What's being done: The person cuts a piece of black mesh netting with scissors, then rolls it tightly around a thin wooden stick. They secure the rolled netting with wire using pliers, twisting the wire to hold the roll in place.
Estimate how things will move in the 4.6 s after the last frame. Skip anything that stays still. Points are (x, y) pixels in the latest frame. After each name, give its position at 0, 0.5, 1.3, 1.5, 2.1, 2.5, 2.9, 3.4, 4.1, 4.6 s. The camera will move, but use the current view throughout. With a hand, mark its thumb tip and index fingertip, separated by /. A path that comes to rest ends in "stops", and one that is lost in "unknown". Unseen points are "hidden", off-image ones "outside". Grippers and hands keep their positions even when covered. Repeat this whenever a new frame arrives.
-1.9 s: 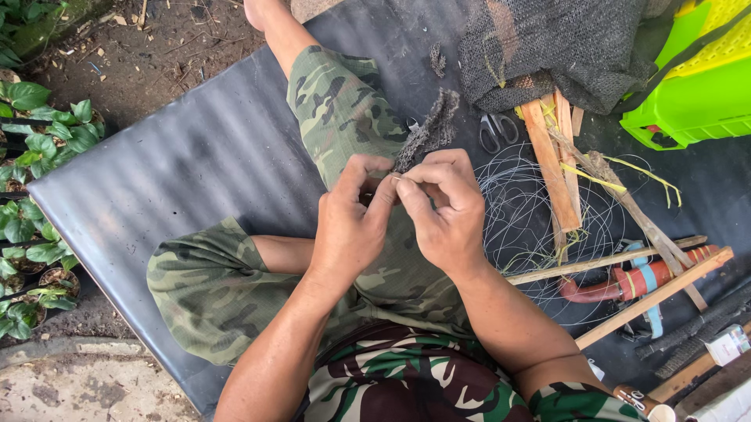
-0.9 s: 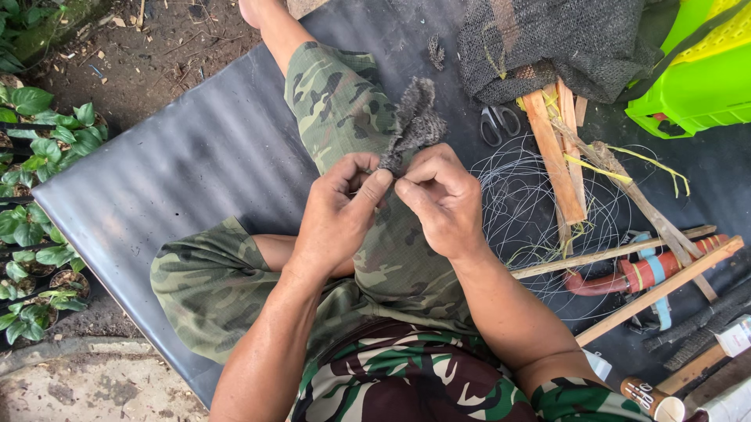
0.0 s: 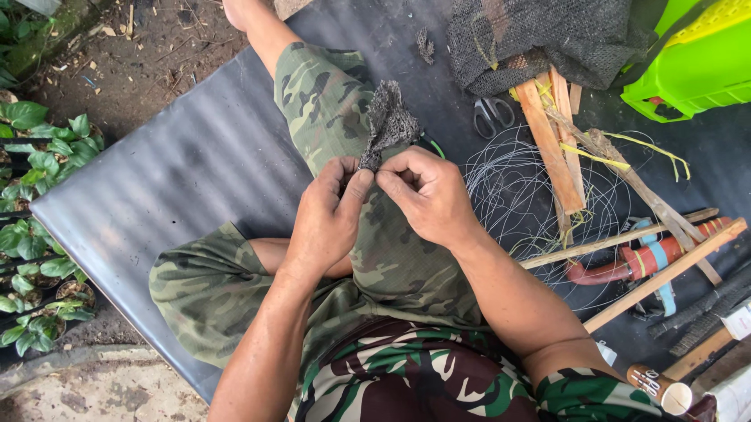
stick wrapped in black mesh netting, tied with wire: (372, 156) (368, 162) (361, 157) (367, 158) (375, 169) (377, 172) (374, 173) (373, 173) (316, 155) (313, 154)
green and black pliers: (432, 144) (432, 144) (424, 117) (492, 84) (400, 232) (396, 228) (395, 226) (397, 225) (382, 238) (366, 220)
left hand: (368, 173)/(364, 168) (366, 177)/(367, 175) (362, 175)/(362, 172) (364, 178)/(362, 174) (376, 186)/(364, 169) (375, 192)/(364, 174) (372, 192)/(363, 174) (373, 190)/(362, 174) (318, 181)/(304, 160) (314, 178)/(307, 172)
right hand: (380, 177)/(382, 177) (388, 185)/(384, 180) (417, 133)/(434, 122) (481, 105)/(471, 100) (399, 254)/(383, 251) (394, 250)/(380, 251) (392, 248)/(381, 249) (388, 246)/(377, 246) (386, 257)/(367, 259) (365, 239)/(360, 222)

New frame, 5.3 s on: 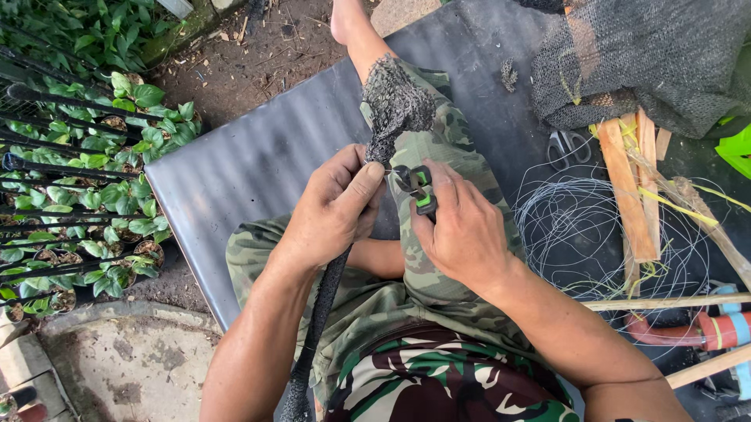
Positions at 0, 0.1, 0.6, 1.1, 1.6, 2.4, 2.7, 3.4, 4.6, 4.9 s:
stick wrapped in black mesh netting, tied with wire: (379, 151) (379, 151) (368, 149) (359, 155) (367, 163) (370, 165) (374, 169) (378, 167) (401, 187) (401, 182)
green and black pliers: (420, 190) (419, 191) (408, 202) (406, 193) (412, 204) (409, 216) (414, 218) (413, 216) (431, 231) (431, 228)
left hand: (376, 164)/(384, 173) (376, 164)/(384, 173) (367, 165)/(362, 166) (357, 171)/(352, 171) (363, 178)/(365, 186) (362, 182)/(358, 190) (365, 186)/(363, 189) (370, 183)/(367, 194) (394, 201)/(390, 203) (395, 196)/(391, 205)
right hand: (415, 208)/(431, 159) (413, 207)/(429, 167) (392, 227)/(398, 209) (415, 216)/(408, 171) (410, 237)/(403, 196) (406, 251)/(402, 201) (420, 240)/(410, 243) (424, 237)/(416, 212) (434, 263)/(429, 253) (423, 256)/(436, 211)

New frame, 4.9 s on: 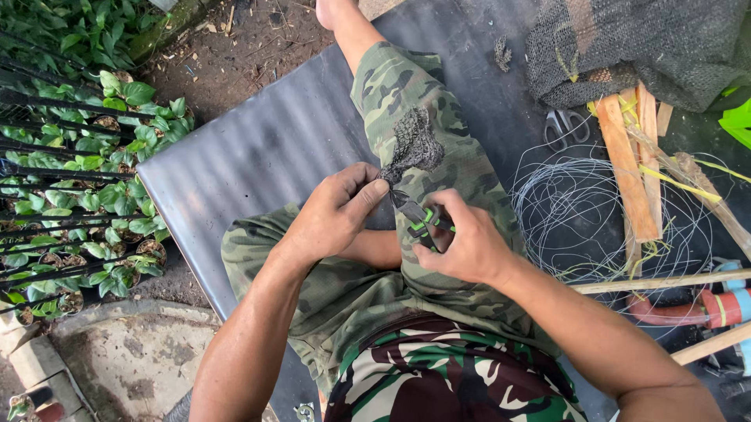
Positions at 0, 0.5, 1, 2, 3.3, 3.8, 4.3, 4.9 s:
stick wrapped in black mesh netting, tied with wire: (391, 173) (392, 171) (394, 171) (400, 172) (394, 165) (394, 165) (404, 164) (401, 157)
green and black pliers: (424, 219) (421, 226) (431, 216) (433, 215) (435, 202) (434, 205) (438, 207) (436, 201)
left hand: (385, 187)/(382, 197) (385, 185)/(380, 190) (388, 183)/(383, 183) (395, 183)/(388, 198) (388, 176)/(385, 183) (386, 176)/(385, 186) (394, 174)/(396, 193) (392, 171)/(393, 186)
right hand: (417, 248)/(428, 202) (442, 233)/(412, 243) (430, 244)/(442, 197) (430, 237)/(445, 197) (442, 229)/(451, 184) (453, 221)/(443, 210) (437, 244)/(443, 202) (437, 234)/(433, 216)

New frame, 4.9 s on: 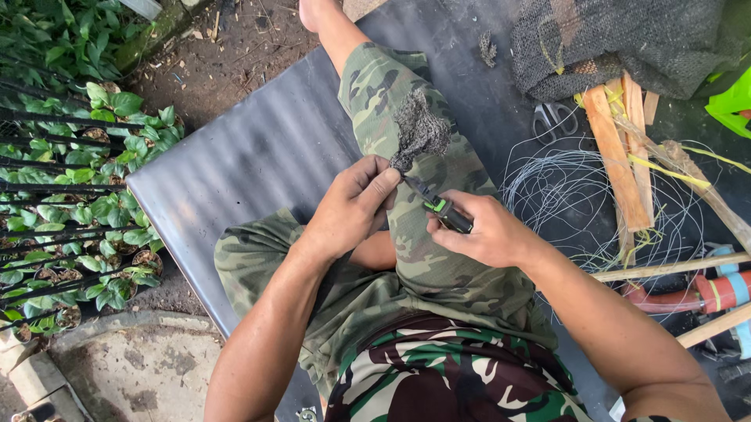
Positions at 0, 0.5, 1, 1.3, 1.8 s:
stick wrapped in black mesh netting, tied with wire: (402, 161) (397, 147) (392, 145) (390, 144) (397, 144)
green and black pliers: (437, 204) (425, 201) (423, 194) (422, 195) (432, 193)
left hand: (393, 174)/(394, 189) (395, 159)/(396, 178) (391, 157)/(394, 168) (391, 156)/(392, 169) (395, 158)/(398, 167)
right hand: (438, 236)/(434, 219) (424, 222)/(425, 197) (415, 212)/(425, 186) (413, 210)/(423, 191) (416, 202)/(423, 201)

